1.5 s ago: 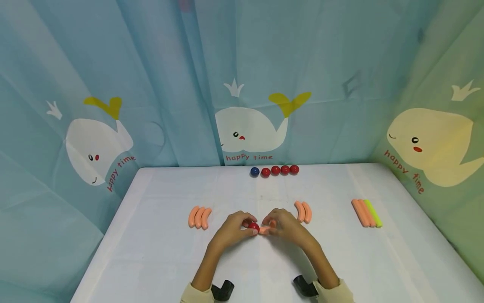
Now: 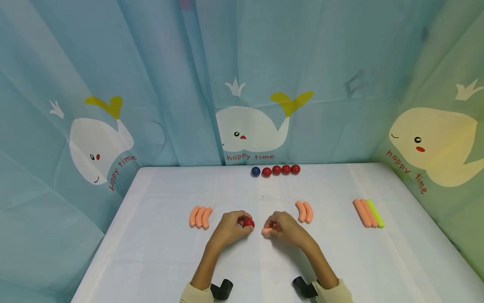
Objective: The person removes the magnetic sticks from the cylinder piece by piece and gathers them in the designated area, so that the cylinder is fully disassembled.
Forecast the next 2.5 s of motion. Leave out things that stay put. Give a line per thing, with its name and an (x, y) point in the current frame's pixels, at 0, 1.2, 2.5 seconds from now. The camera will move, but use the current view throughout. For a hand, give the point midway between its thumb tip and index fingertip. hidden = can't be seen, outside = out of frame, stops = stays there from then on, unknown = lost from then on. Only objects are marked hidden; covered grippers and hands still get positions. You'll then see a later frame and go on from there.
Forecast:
red magnetic balls: (248, 223) (244, 170) (243, 171)
left hand: (262, 224) (255, 169) (253, 169)
right hand: (275, 233) (274, 233) (287, 225)

